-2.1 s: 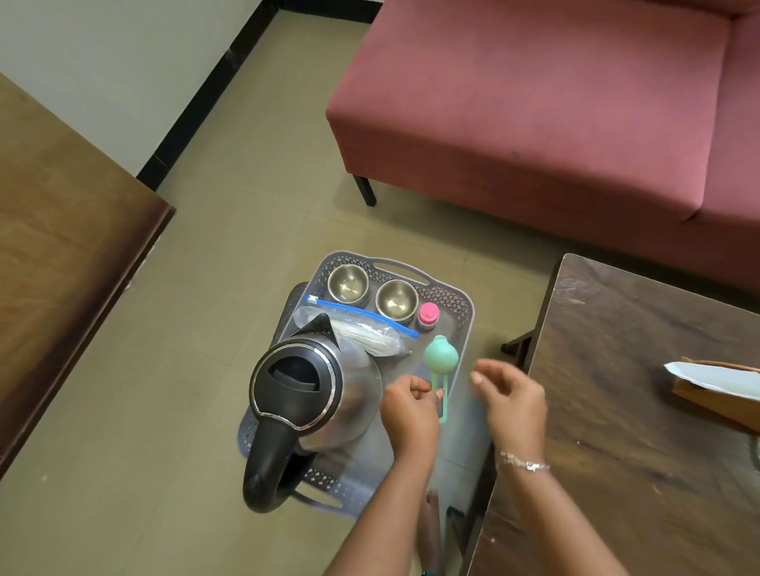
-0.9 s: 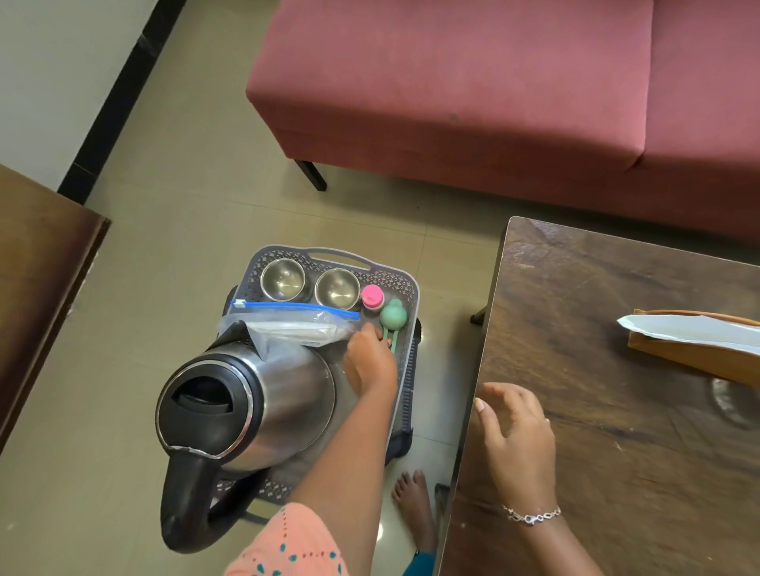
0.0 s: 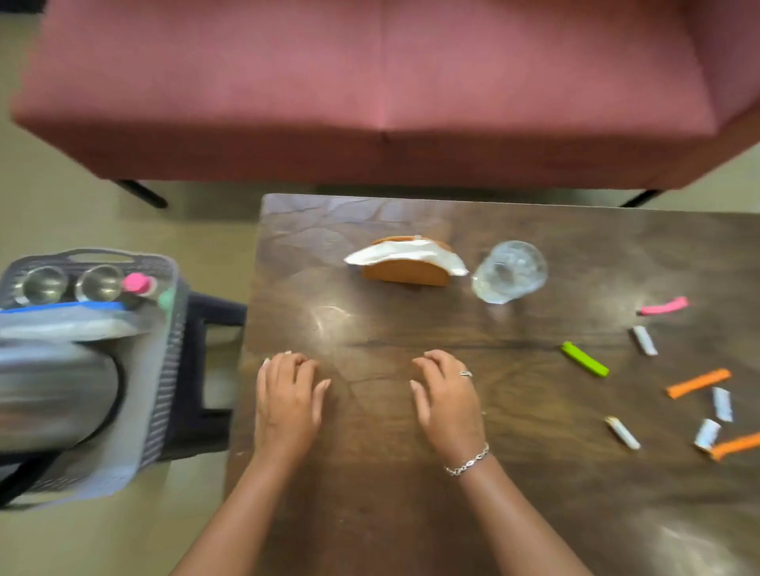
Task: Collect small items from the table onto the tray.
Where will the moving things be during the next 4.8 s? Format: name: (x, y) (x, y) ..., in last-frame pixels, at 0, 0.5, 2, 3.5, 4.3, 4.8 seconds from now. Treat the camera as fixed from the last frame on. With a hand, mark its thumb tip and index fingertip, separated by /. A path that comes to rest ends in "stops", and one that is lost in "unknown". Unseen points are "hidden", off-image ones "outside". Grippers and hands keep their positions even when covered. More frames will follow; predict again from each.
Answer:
lime green bag clip: (585, 359) (585, 359) (526, 339) (143, 343) (114, 359) (123, 360)
pink bag clip: (663, 308) (663, 308) (669, 300) (180, 339) (111, 349) (132, 362)
left hand: (322, 380)/(312, 375) (521, 400)/(522, 392) (520, 350)/(519, 344) (129, 351)/(136, 349) (114, 401)/(120, 374) (138, 408)/(144, 376)
right hand: (417, 386)/(417, 367) (636, 428)/(626, 418) (682, 300)/(675, 303) (200, 341)/(204, 332) (134, 328)/(134, 325) (153, 327)/(158, 325)

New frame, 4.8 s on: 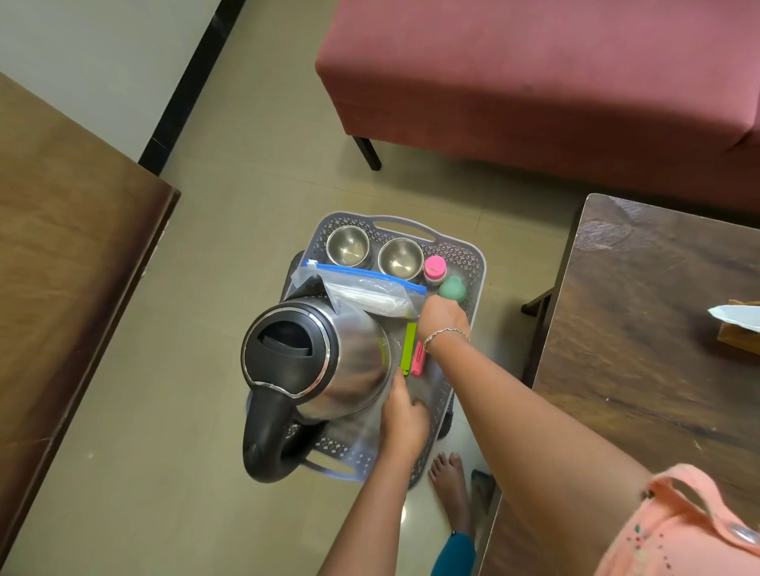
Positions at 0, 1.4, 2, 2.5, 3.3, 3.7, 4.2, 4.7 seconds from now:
orange bag clip: outside outside outside outside outside outside (424, 395) (391, 397)
orange bag clip: outside outside outside outside outside outside (609, 421) (487, 404)
left hand: (415, 406)/(407, 365) outside outside outside outside (734, 486)/(735, 496) (403, 430)/(404, 434) (359, 425)/(364, 423)
right hand: (437, 319)/(432, 315) outside outside outside outside outside (577, 394)/(597, 398) (476, 388)/(488, 389)

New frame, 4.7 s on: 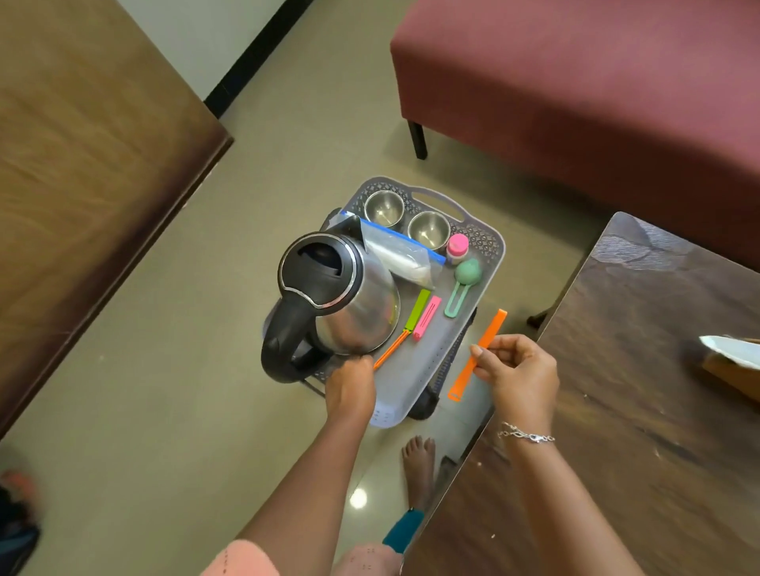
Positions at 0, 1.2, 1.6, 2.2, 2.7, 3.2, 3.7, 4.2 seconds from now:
orange bag clip: (477, 355) (381, 361) (389, 355) stops
left hand: (357, 366)/(361, 367) (343, 374)/(353, 368) (427, 402)/(422, 391) outside outside outside outside outside
right hand: (470, 347)/(481, 347) (406, 352)/(402, 356) (487, 363)/(491, 371) outside outside outside outside outside

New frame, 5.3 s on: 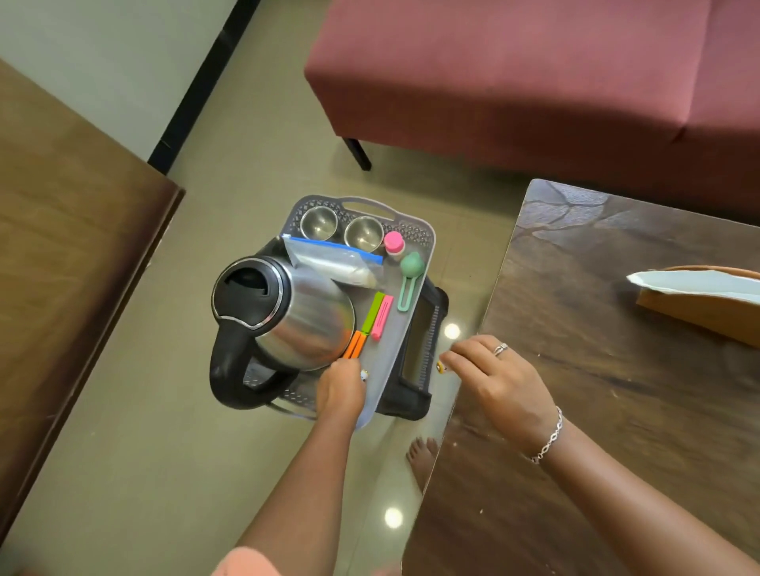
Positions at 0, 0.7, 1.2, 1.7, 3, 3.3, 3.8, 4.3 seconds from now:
white battery: (443, 366) (387, 386) (354, 398) (358, 391) stops
white battery: (363, 375) (354, 384) (348, 390) (348, 381) stops
left hand: (353, 373)/(352, 373) (339, 390)/(343, 393) (335, 386)/(343, 390) (451, 396)/(439, 372) outside outside outside outside
right hand: (461, 352)/(450, 353) (372, 362)/(364, 364) (365, 372)/(369, 383) (487, 374)/(468, 349) outside outside outside outside

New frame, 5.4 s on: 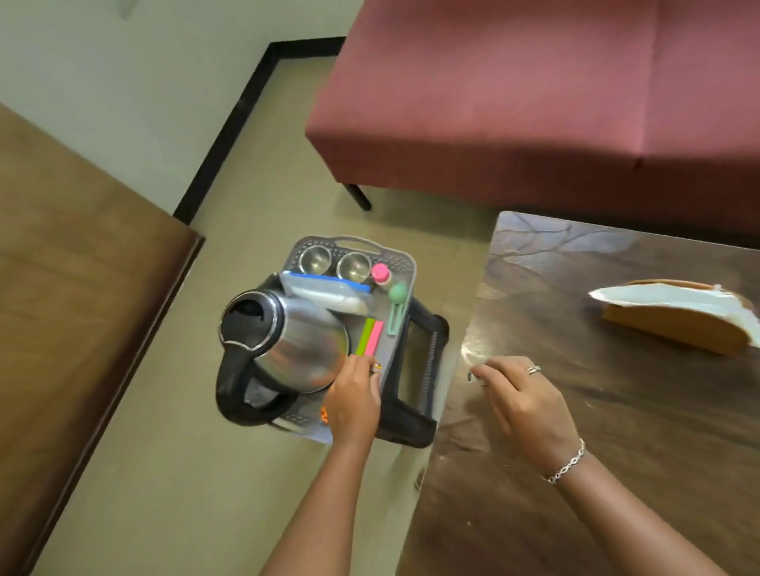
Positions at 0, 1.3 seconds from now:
left hand: (376, 375)/(375, 367) (334, 409)/(340, 384)
right hand: (494, 381)/(480, 368) (373, 373)/(373, 376)

